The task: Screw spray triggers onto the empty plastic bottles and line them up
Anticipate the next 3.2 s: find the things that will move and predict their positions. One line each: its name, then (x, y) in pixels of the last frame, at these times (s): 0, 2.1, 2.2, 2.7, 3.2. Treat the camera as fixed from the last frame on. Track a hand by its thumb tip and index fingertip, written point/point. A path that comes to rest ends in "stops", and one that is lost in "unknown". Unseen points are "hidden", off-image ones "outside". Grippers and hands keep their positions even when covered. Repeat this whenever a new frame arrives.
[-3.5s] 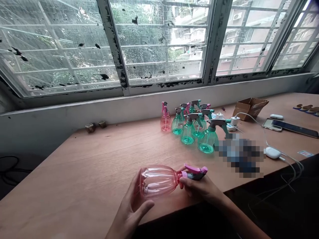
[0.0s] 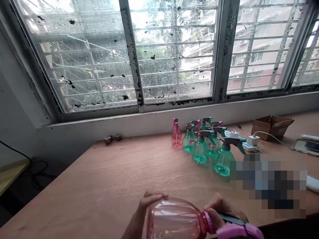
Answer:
pink spray bottle with pink and grey trigger: (185, 222) (175, 145) stops
right hand: (202, 210)/(205, 215) (149, 144)/(147, 139) unknown

